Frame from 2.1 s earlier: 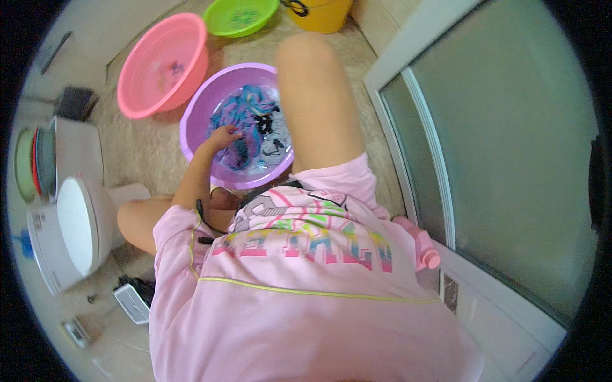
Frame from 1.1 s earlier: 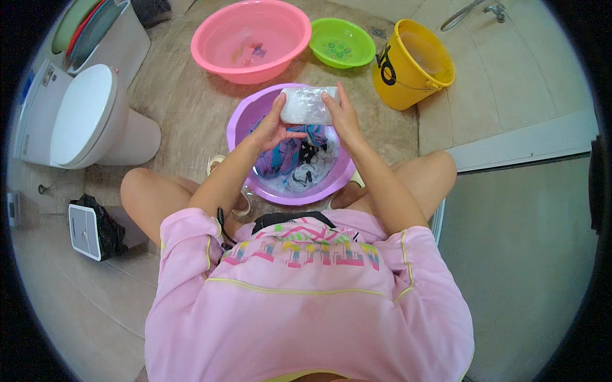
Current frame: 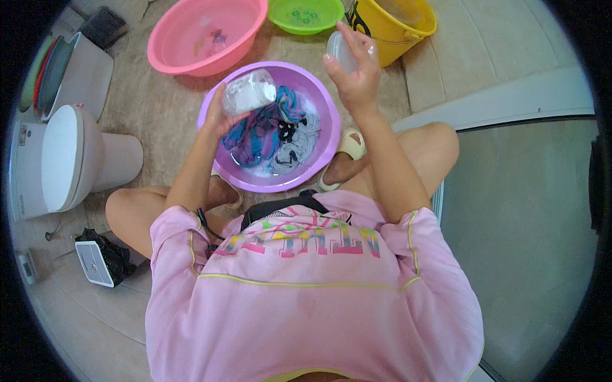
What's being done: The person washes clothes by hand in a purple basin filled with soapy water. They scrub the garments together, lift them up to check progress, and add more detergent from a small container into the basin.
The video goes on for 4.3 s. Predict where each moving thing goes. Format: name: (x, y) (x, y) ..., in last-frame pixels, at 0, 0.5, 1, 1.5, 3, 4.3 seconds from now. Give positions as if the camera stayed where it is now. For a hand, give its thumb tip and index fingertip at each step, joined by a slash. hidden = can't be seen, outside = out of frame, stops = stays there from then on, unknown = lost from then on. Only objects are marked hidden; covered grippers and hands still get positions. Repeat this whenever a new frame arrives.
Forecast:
clear plastic detergent jar: (249, 93) (243, 90) (238, 88) (263, 93) (376, 288) hidden
translucent round jar lid: (341, 53) (337, 54) (333, 56) (299, 72) (387, 294) hidden
blue and purple striped garment: (256, 132) (256, 132) (256, 132) (256, 132) hidden (270, 147)
right hand: (324, 61)/(341, 29) (321, 63)/(337, 30) (318, 64)/(333, 32) (287, 90)/(290, 48) (369, 297)/(390, 283) (337, 127)/(335, 108)

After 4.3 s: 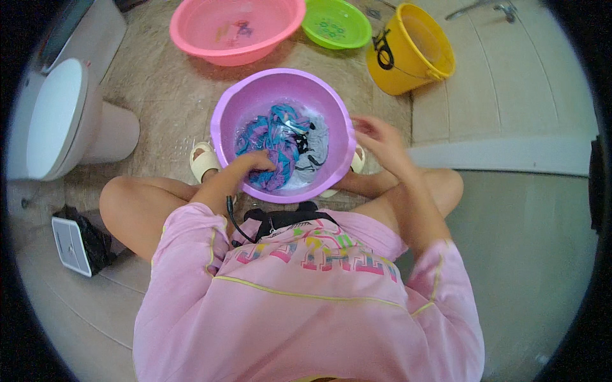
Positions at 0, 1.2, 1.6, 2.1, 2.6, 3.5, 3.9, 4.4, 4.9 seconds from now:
blue and purple striped garment: (272, 148) (264, 105) (270, 138) (276, 148) (279, 127) (271, 151) (277, 133) (284, 124) (277, 137)
left hand: (273, 170)/(267, 163) (250, 107)/(257, 109) (268, 129)/(249, 114) (277, 140)/(273, 128) (250, 116)/(261, 120) (268, 149)/(260, 142) (260, 111)/(262, 116) (259, 115)/(275, 115) (260, 130)/(244, 124)
right hand: (356, 137)/(356, 121) (295, 79)/(296, 85) (281, 114)/(282, 106) (287, 127)/(290, 118) (241, 138)/(248, 137) (277, 137)/(276, 134) (279, 108)/(282, 107) (256, 122)/(263, 126) (285, 121)/(287, 115)

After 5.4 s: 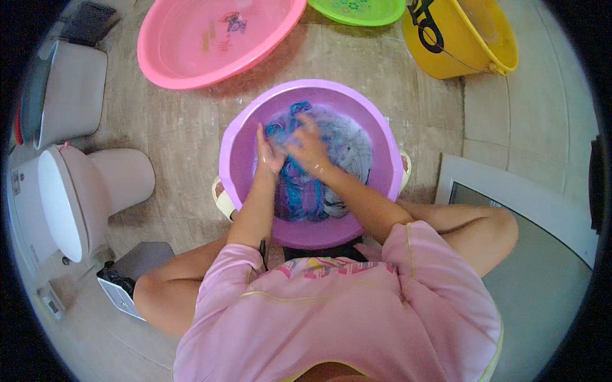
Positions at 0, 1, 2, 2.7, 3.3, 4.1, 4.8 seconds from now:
blue and purple striped garment: (296, 172) (301, 161) (291, 168) (296, 165) (301, 181) (311, 173) (314, 163)
left hand: (259, 123)/(281, 120) (284, 150)/(266, 150) (250, 135)/(264, 133) (311, 161)/(302, 151) (288, 157)/(293, 156) (311, 168)/(308, 161) (288, 154)/(289, 155)
right hand: (288, 145)/(294, 132) (307, 133)/(311, 124) (315, 156)/(315, 143) (325, 126)/(317, 126) (313, 157)/(310, 149) (345, 128)/(344, 137) (345, 125)/(344, 129)

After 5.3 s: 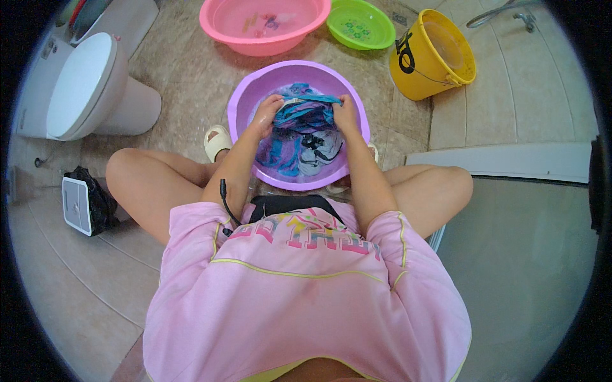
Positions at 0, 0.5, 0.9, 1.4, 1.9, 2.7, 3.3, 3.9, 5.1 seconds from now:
blue and purple striped garment: (301, 118) (317, 81) (320, 83) (292, 130) (296, 145) (302, 130) (292, 136) (304, 130) (298, 124)
left hand: (282, 99)/(286, 100) (298, 55)/(302, 55) (282, 13)/(298, 22) (278, 90)/(278, 86) (285, 119)/(277, 109) (285, 103)/(295, 105) (266, 100)/(278, 104) (285, 100)/(294, 102) (283, 98)/(290, 97)
right hand: (334, 102)/(336, 99) (368, 45)/(367, 40) (389, 22)/(379, 15) (316, 89)/(315, 92) (307, 111)/(311, 116) (274, 123)/(278, 120) (305, 103)/(312, 100) (275, 122)/(279, 119) (261, 137)/(264, 135)

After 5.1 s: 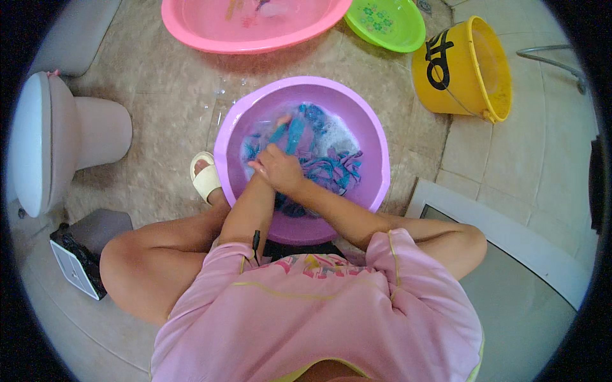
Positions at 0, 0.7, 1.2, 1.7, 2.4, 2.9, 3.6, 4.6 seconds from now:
blue and purple striped garment: (308, 155) (294, 160) (307, 156) (311, 166) (297, 160) (320, 161) (306, 163) (304, 160)
left hand: (291, 123)/(299, 117) (276, 126)/(270, 116) (300, 129)/(298, 120) (303, 121)/(317, 127) (279, 113)/(292, 113) (301, 124)/(315, 124) (276, 120)/(266, 122) (284, 130)/(266, 125)
right hand: (262, 166)/(265, 163) (301, 122)/(304, 122) (260, 164)/(264, 159) (306, 132)/(310, 131) (301, 136)/(301, 126) (288, 155)/(291, 153) (319, 137)/(308, 119) (304, 129)/(312, 129)

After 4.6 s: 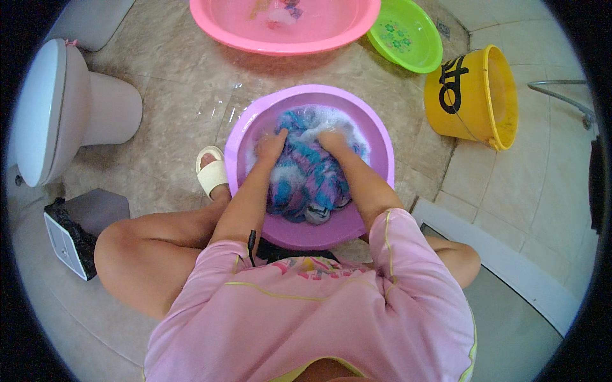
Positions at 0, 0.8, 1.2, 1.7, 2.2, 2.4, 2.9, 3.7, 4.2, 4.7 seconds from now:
blue and purple striped garment: (306, 167) (312, 169) (306, 173) (319, 163) (303, 168) (305, 164) (302, 167) (306, 157) (301, 168) (308, 165)
left hand: (289, 135)/(271, 128) (290, 135)/(302, 140) (288, 147)/(279, 132) (289, 128)/(304, 129) (281, 124)/(300, 130) (292, 137)/(274, 127) (279, 122)/(290, 122) (284, 127)/(263, 124) (282, 130)/(280, 128) (287, 130)/(303, 131)
right hand: (309, 136)/(316, 137) (293, 142)/(302, 140) (304, 146)/(305, 141) (285, 155)/(291, 149) (313, 117)/(319, 121) (309, 129)/(323, 118) (298, 152)/(301, 146) (321, 118)/(334, 121) (308, 125)/(316, 125) (300, 134)/(306, 134)

